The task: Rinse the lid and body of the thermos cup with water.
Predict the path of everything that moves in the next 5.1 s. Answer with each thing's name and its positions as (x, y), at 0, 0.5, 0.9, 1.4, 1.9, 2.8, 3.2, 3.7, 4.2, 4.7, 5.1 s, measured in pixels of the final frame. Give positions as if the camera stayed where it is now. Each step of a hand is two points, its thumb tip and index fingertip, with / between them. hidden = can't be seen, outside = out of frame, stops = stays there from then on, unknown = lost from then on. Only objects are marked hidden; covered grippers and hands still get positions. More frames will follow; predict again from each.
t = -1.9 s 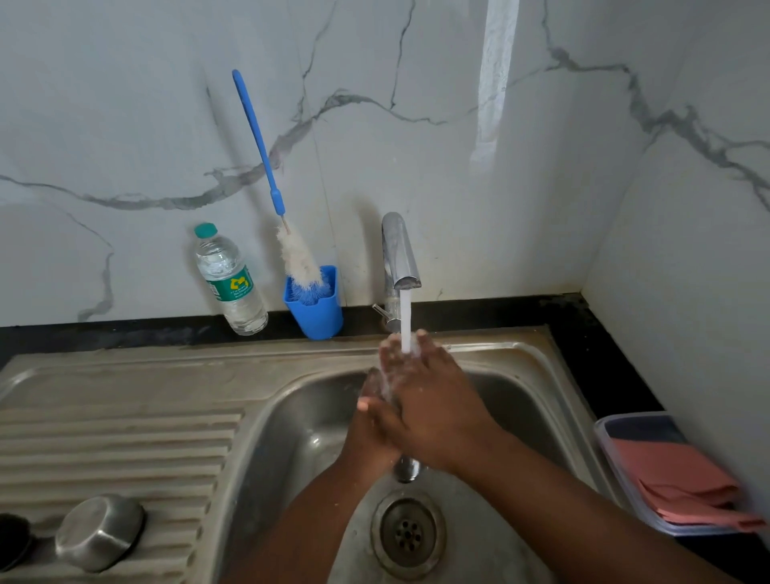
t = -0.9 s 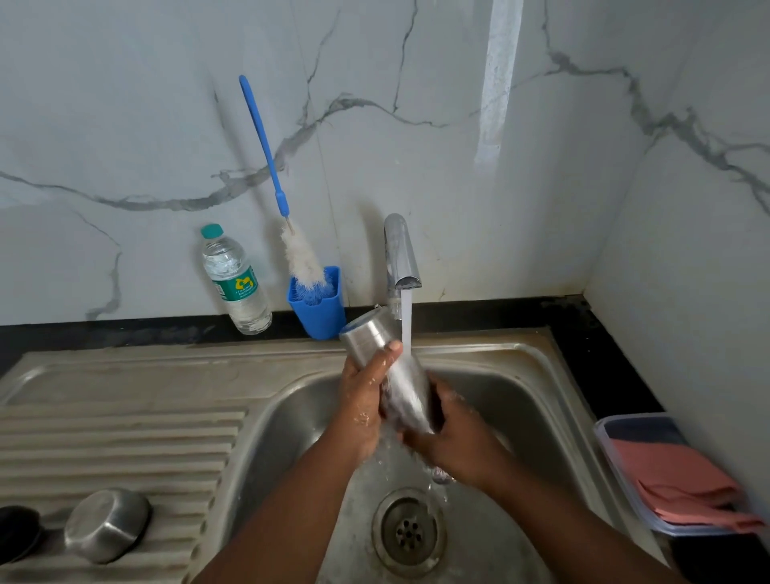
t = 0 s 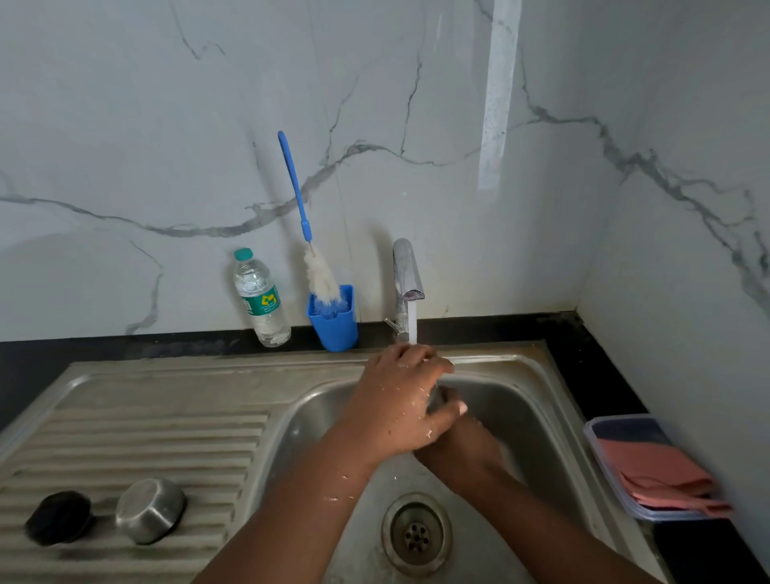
stainless steel thermos body: (433, 403) (429, 389) (414, 378) (317, 370) outside outside outside stops
chrome faucet handle: (395, 328) (395, 328) (395, 328) (395, 328) (395, 328) (395, 328) (395, 328) (395, 328) (395, 328) (395, 328) (409, 321)
left hand: (463, 401)/(453, 360) (389, 463)/(350, 376) (289, 500)/(278, 429) (123, 503)/(155, 432) outside outside outside (153, 479)/(177, 378) (359, 422)/(341, 350) (411, 421)/(381, 360) (414, 433)/(381, 374)
right hand: (421, 430)/(429, 400) (408, 453)/(430, 388) (379, 443)/(413, 380) (252, 429)/(308, 376) outside outside outside (242, 430)/(290, 384) (463, 363)/(462, 376) (380, 327)/(406, 339) (401, 316)/(413, 342)

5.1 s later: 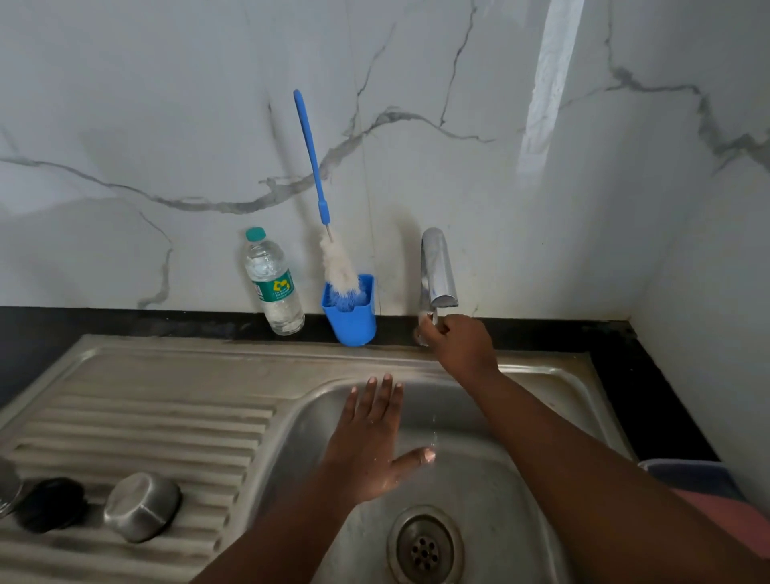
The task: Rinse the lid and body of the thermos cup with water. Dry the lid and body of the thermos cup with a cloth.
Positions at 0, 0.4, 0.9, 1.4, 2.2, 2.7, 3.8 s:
steel cup-shaped thermos lid: (142, 506) (142, 506) (142, 506) (142, 506) (142, 506) (142, 506) (158, 475)
pink cloth: (728, 518) (728, 518) (728, 518) (728, 518) (685, 518) (679, 417) outside
left hand: (431, 453)/(398, 378) (415, 482)/(385, 395) outside/(373, 464) outside/(459, 457) outside/(459, 458) (308, 515)/(287, 427) (145, 493)/(152, 453)
right hand: (425, 316)/(436, 346) (419, 410)/(441, 381) (412, 557)/(451, 476) outside/(734, 536) (696, 534)/(703, 516) (665, 380)/(680, 450) (66, 568)/(94, 508)

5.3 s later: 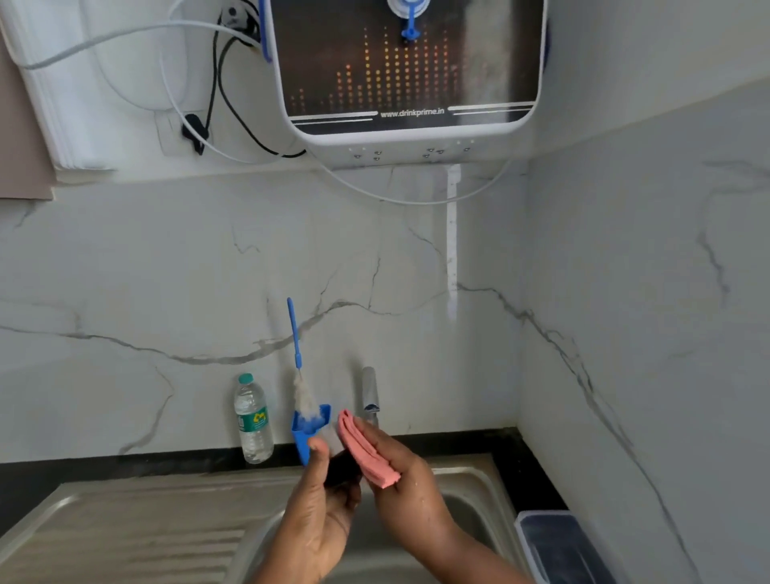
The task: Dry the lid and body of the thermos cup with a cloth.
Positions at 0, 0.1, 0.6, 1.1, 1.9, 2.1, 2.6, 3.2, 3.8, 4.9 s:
steel cup-shaped thermos lid: (336, 458) (347, 451) (336, 463) (337, 466) (334, 469) (340, 465) (326, 477) (298, 488) (283, 491) (246, 493)
pink cloth: (367, 452) (378, 447) (367, 458) (363, 461) (371, 464) (370, 460) (369, 489) (387, 498) (304, 512) (249, 532)
left hand: (335, 458)/(358, 434) (350, 445)/(358, 433) (324, 432)/(347, 437) (324, 437)/(349, 446) (309, 446)/(345, 451) (338, 423)/(357, 443) (363, 498)/(345, 450) (280, 453)/(315, 481) (277, 451)/(307, 484) (259, 467)/(278, 488)
right hand: (356, 459)/(346, 412) (367, 460)/(356, 418) (361, 463)/(346, 424) (361, 467)/(346, 421) (362, 484)/(348, 437) (366, 479)/(350, 425) (381, 503)/(347, 448) (389, 500)/(359, 479) outside/(295, 514) (261, 543)/(251, 508)

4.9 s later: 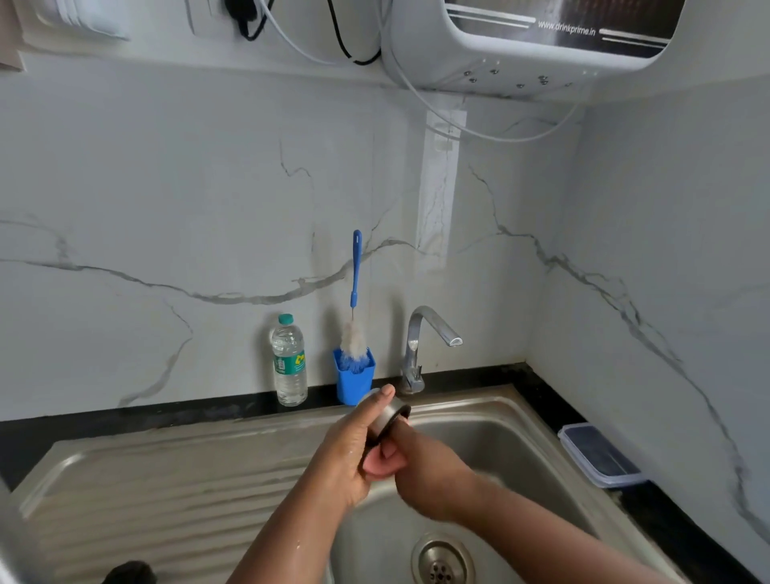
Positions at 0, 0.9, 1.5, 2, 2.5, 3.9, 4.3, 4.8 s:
steel cup-shaped thermos lid: (387, 421) (402, 402) (396, 380) (364, 410) (334, 448) (227, 583) stops
black thermos stopper: (129, 574) (129, 574) (129, 574) (129, 574) (129, 574) (129, 574) outside (297, 462)
pink cloth: (384, 459) (410, 430) (406, 419) (405, 436) (406, 461) (360, 518) (362, 517) (348, 441)
left hand: (406, 395)/(403, 416) (401, 389)/(404, 402) (378, 367)/(398, 392) (366, 399)/(395, 414) (332, 415)/(354, 446) (221, 561)/(176, 540) (170, 579)/(114, 564) (317, 466)/(296, 444)
right hand: (404, 467)/(376, 438) (410, 457)/(392, 433) (392, 424)/(378, 414) (405, 471)/(345, 449) (410, 465)/(393, 435) (364, 514)/(351, 499) (363, 509)/(359, 495) (343, 455)/(320, 422)

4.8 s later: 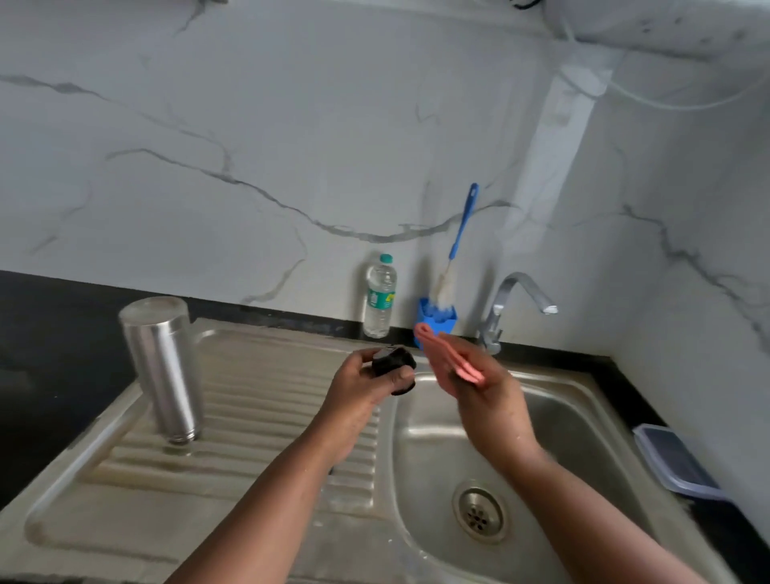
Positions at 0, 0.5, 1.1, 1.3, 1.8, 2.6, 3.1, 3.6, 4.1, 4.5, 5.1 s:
black thermos stopper: (393, 368) (523, 356) (563, 353) (579, 363) (534, 357) (549, 352) (544, 356) (551, 363) (525, 367) (523, 366) (537, 368)
pink cloth: (446, 358) (562, 360) (607, 366) (597, 369) (581, 368) (598, 360) (580, 369) (578, 370) (549, 403) (552, 397) (585, 380)
left hand: (411, 375)/(394, 354) (541, 346)/(533, 348) (559, 329)/(586, 337) (582, 328)/(607, 339) (532, 331)/(555, 341) (538, 313)/(569, 329) (533, 317)/(556, 337) (564, 335)/(547, 352) (522, 339)/(542, 366) (527, 333)/(534, 358) (558, 394)/(536, 349)
right hand: (439, 369)/(427, 335) (553, 378)/(550, 330) (606, 385)/(604, 327) (596, 387)/(595, 333) (577, 388)/(587, 330) (592, 386)/(616, 324) (578, 385)/(583, 334) (570, 388)/(580, 336) (563, 452)/(547, 377) (559, 432)/(551, 370) (576, 389)/(578, 350)

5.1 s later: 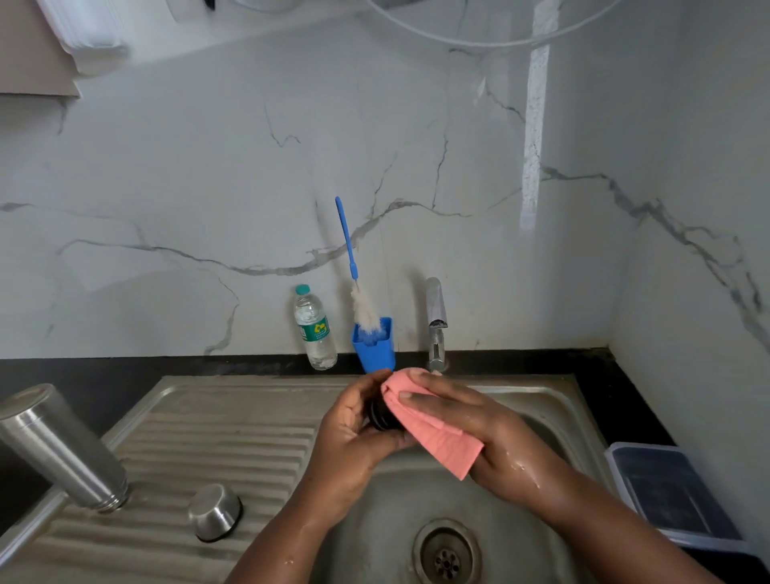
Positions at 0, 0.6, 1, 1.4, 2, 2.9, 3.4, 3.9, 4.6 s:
stainless steel thermos body: (65, 448) (65, 448) (65, 448) (65, 448) (65, 448) (65, 448) (65, 448) (65, 448) (36, 386)
black thermos stopper: (384, 409) (376, 396) (380, 396) (395, 403) (395, 416) (184, 470) (135, 502) (87, 509) (87, 509)
pink cloth: (431, 421) (435, 433) (427, 423) (429, 384) (429, 438) (264, 480) (189, 497) (171, 484) (160, 455)
left hand: (416, 439)/(395, 382) (391, 421)/(376, 376) (402, 416)/(395, 373) (395, 398)/(400, 388) (397, 433)/(390, 392) (217, 484)/(200, 450) (172, 513)/(149, 486) (59, 506)/(51, 511) (53, 395)/(62, 374)
right hand: (432, 431)/(407, 386) (446, 446)/(411, 399) (434, 438)/(404, 385) (417, 402)/(412, 351) (415, 434)/(401, 395) (284, 521)/(248, 466) (206, 545)/(174, 471) (203, 490)/(151, 449) (184, 459)/(130, 414)

